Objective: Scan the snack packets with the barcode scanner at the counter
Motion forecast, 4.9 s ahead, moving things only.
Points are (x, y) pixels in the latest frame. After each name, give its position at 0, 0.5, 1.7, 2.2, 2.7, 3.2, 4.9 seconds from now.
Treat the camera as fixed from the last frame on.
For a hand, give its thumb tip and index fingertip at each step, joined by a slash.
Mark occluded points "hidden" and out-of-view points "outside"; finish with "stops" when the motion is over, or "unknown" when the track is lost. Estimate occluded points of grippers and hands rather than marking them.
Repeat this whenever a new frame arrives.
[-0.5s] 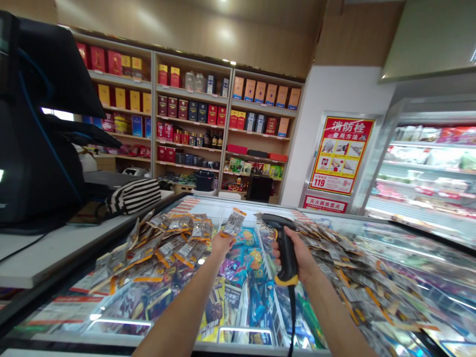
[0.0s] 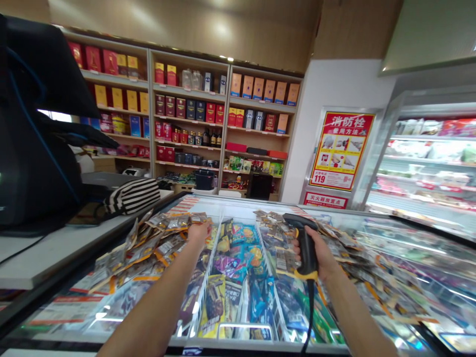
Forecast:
black and yellow barcode scanner: (304, 251) (324, 257) (284, 250) (303, 247) (313, 249) (316, 250) (296, 253)
small clear snack packet: hidden (284, 255) (234, 224) (174, 214) hidden hidden hidden

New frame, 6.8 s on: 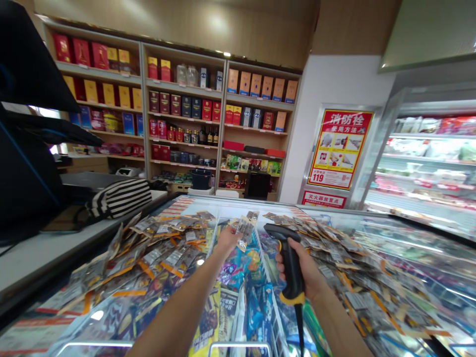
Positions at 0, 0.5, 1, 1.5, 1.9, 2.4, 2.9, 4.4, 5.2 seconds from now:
black and yellow barcode scanner: (290, 264) (286, 254) (291, 250) (298, 250) (300, 251) (282, 247) (283, 246) (297, 244) (302, 247)
small clear snack packet: (245, 232) (231, 227) (195, 217) hidden hidden hidden hidden hidden hidden
small clear snack packet: hidden (244, 225) (244, 225) (244, 225) (242, 229) (232, 216) (234, 219) hidden hidden
left hand: (240, 235)/(237, 235) (226, 229)/(224, 231) (192, 214)/(189, 209) (240, 220)/(232, 216) (236, 220)/(233, 219) (229, 221)/(231, 221) (229, 224)/(231, 224) (206, 208)/(192, 202) (257, 223)/(255, 218)
right hand: (288, 241)/(280, 248) (284, 231)/(276, 239) (290, 231)/(283, 238) (296, 231)/(289, 236) (298, 232)/(291, 236) (282, 226)/(274, 233) (282, 222)/(274, 231) (297, 225)/(290, 231) (302, 228)/(294, 234)

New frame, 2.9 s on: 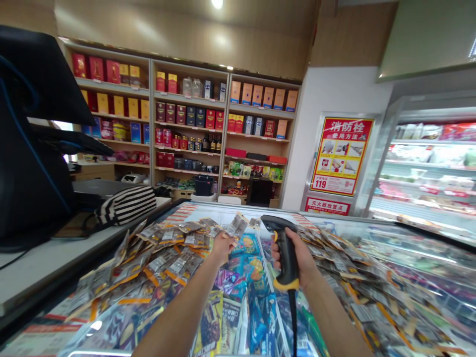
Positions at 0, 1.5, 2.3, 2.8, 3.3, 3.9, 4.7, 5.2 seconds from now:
black and yellow barcode scanner: (286, 254) (300, 252) (306, 256) (304, 261) (299, 268) (287, 274) (271, 276) (285, 265)
small clear snack packet: (254, 223) (254, 223) (256, 222) (250, 234) (242, 229) (231, 222) hidden hidden
left hand: (233, 232)/(235, 231) (210, 216)/(196, 209) (260, 231)/(258, 226) (248, 235)/(244, 232) unknown
right hand: (285, 230)/(277, 239) (300, 233)/(293, 239) (305, 236)/(298, 242) (303, 241)/(295, 247) (297, 244)/(287, 251) (285, 245)/(276, 257) (269, 246)/(262, 258) (284, 240)/(275, 249)

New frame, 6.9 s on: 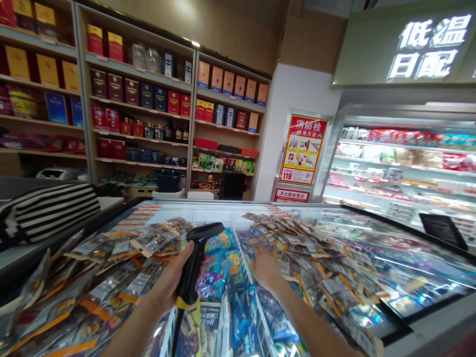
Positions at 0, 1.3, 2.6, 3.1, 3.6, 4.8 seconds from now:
black and yellow barcode scanner: (192, 266) (194, 272) (128, 269) (156, 259) (163, 252) (158, 268)
clear snack packet with orange edge: (260, 245) (252, 231) (201, 237) (195, 237) (195, 237) hidden
left hand: (196, 246)/(203, 253) (206, 258)/(206, 272) (148, 240)/(145, 256) (168, 236)/(167, 251) (172, 240)/(175, 247) (167, 245)/(176, 252)
right hand: (253, 259)/(253, 252) (254, 236)/(253, 231) (211, 235)/(213, 230) (231, 224)/(235, 214) unknown

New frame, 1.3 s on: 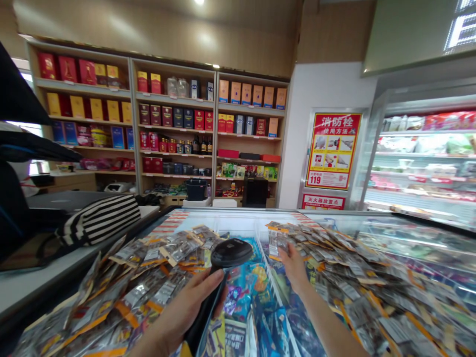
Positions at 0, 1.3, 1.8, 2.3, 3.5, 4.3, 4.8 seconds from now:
black and yellow barcode scanner: (213, 288) (155, 276) (179, 268) (185, 261) (179, 279) (189, 296) (198, 300)
clear snack packet with orange edge: (277, 243) (223, 247) (217, 246) (217, 246) hidden hidden hidden
clear snack packet with white label: hidden hidden hidden hidden hidden (283, 269) (281, 250)
left hand: (226, 272)/(226, 288) (172, 248)/(170, 263) (190, 245)/(190, 261) (193, 249)/(197, 257) (188, 255)/(197, 263) (203, 267)/(208, 283) (209, 272)/(217, 289)
right hand: (280, 249)/(278, 243) (233, 245)/(236, 239) (254, 233)/(258, 223) unknown

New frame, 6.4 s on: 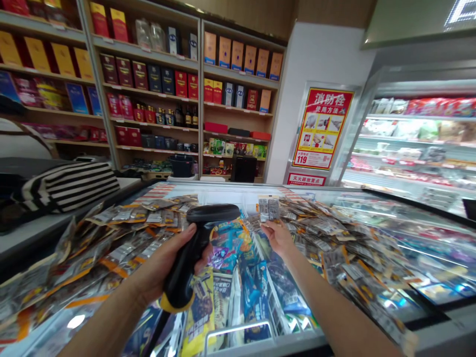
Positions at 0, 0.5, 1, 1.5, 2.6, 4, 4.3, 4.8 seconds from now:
black and yellow barcode scanner: (189, 255) (188, 255) (190, 254) (191, 255) (191, 256) (112, 265) (143, 261) (166, 264)
clear snack packet with white label: (269, 209) (268, 209) (268, 208) (268, 209) (267, 209) (181, 224) (182, 231) hidden
left hand: (198, 229)/(213, 240) (198, 230)/(215, 239) (199, 229)/(217, 236) (201, 234)/(215, 243) (198, 230)/(211, 238) (131, 239)/(136, 249) (162, 234)/(168, 240) (180, 235)/(188, 240)
right hand: (266, 222)/(275, 218) (266, 221)/(274, 216) (266, 221)/(274, 216) (265, 221)/(274, 217) (265, 222)/(274, 218) (203, 220)/(206, 214) (253, 218)/(252, 213) (252, 240)/(251, 227)

